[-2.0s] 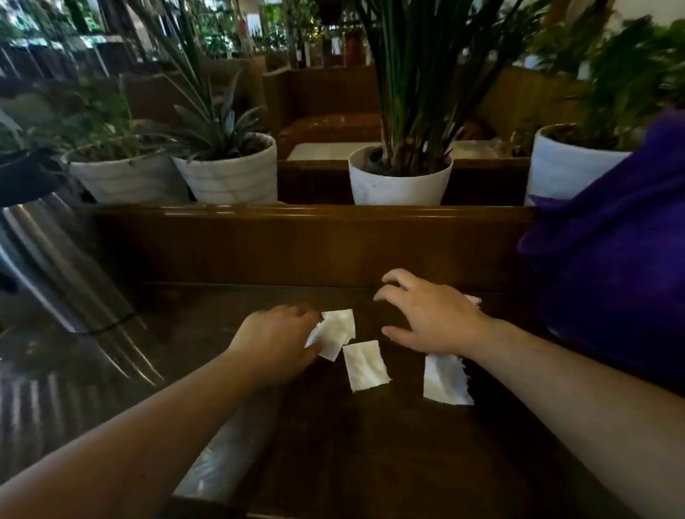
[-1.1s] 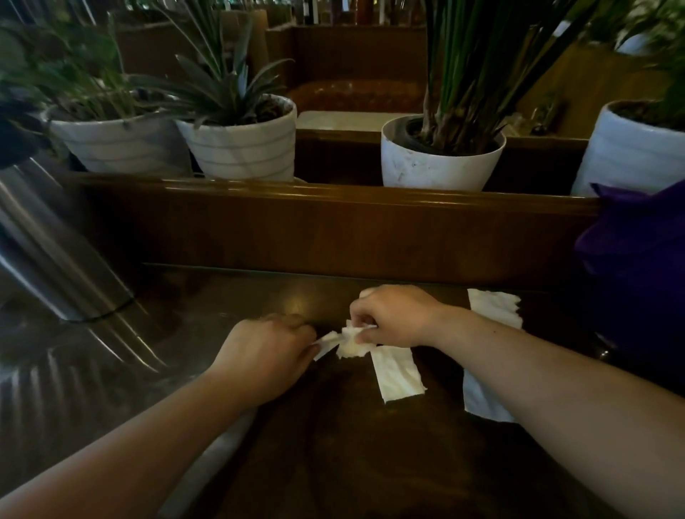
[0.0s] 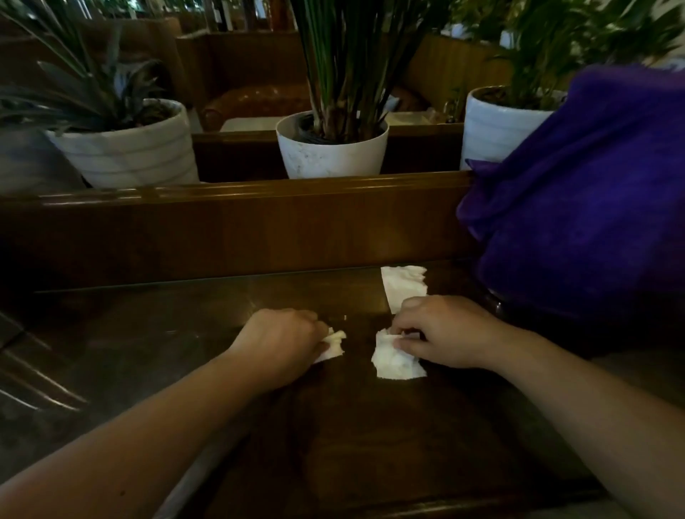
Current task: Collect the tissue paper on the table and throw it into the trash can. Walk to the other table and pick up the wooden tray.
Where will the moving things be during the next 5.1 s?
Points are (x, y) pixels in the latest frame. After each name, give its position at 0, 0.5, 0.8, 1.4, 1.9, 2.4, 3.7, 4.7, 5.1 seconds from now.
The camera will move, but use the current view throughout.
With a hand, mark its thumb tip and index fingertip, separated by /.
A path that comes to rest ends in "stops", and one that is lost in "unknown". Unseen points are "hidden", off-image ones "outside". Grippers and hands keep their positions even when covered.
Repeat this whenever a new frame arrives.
rectangular white tissue piece: (331, 346) (371, 297) hidden hidden hidden hidden hidden hidden hidden
large white tissue piece: (399, 362) (399, 363) (439, 341) (445, 316) (475, 380) outside outside hidden hidden
ragged white tissue piece: (404, 287) (404, 287) (415, 291) (403, 303) (426, 354) outside outside outside hidden
left hand: (330, 340)/(324, 335) (375, 291)/(368, 286) (413, 286)/(405, 277) (399, 300)/(393, 291) (418, 355)/(406, 354) outside outside outside outside
right hand: (389, 340)/(386, 337) (399, 355)/(389, 349) (441, 328)/(438, 327) (449, 305)/(444, 305) (481, 377)/(489, 381) outside outside outside outside

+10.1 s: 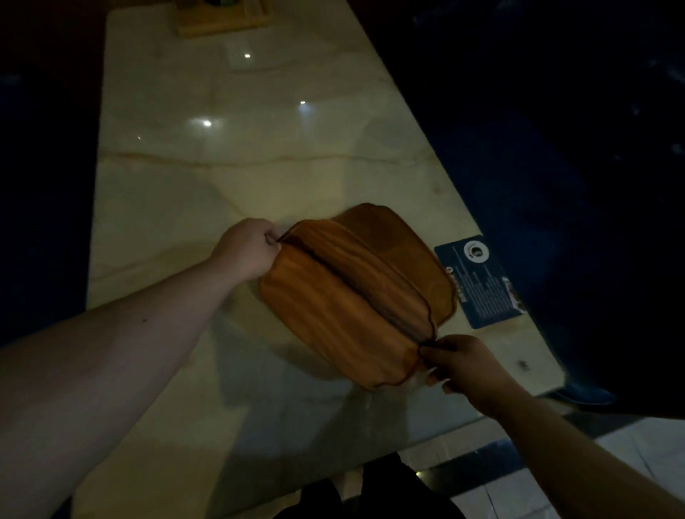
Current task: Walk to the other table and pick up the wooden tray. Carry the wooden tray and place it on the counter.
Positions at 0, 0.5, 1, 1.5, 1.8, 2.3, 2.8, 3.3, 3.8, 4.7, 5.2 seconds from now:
wooden tray with dark stripe: (348, 303) (392, 277) (389, 279) (388, 273) (388, 273) (387, 274) (395, 277) (378, 295) (393, 305) hidden hidden
plain wooden tray: (398, 257) hidden hidden hidden hidden hidden (398, 280) (382, 298) (393, 315) hidden hidden
left hand: (277, 244)/(280, 239) (334, 224)/(339, 219) (336, 220)/(342, 213) (328, 220)/(333, 214) (339, 219)/(333, 216) (363, 205)/(345, 214) (327, 257)/(316, 274) (298, 293)/(293, 310) (260, 282)/(265, 279) unknown
right hand: (422, 350)/(425, 360) (452, 324)/(455, 330) (443, 329)/(443, 336) (445, 321)/(444, 327) (447, 309)/(448, 321) (439, 321)/(438, 325) (463, 268)/(468, 281) (445, 252)/(446, 266) (528, 274)/(514, 292) unknown

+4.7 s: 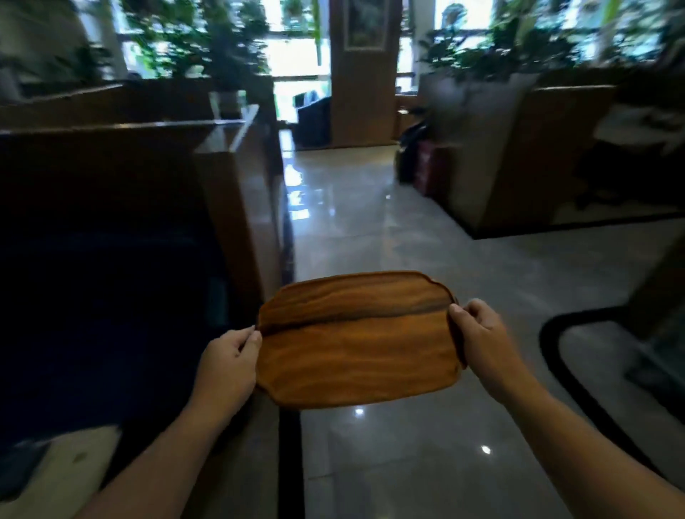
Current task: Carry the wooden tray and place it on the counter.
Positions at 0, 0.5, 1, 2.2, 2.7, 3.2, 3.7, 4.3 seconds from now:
wooden tray with dark stripe: (359, 339) outside outside outside outside outside outside outside
plain wooden tray: (359, 345) outside outside outside outside outside outside outside
left hand: (260, 331)/(275, 338) (610, 283)/(612, 303) outside outside outside outside outside outside
right hand: (452, 305)/(463, 328) outside outside outside outside outside outside outside

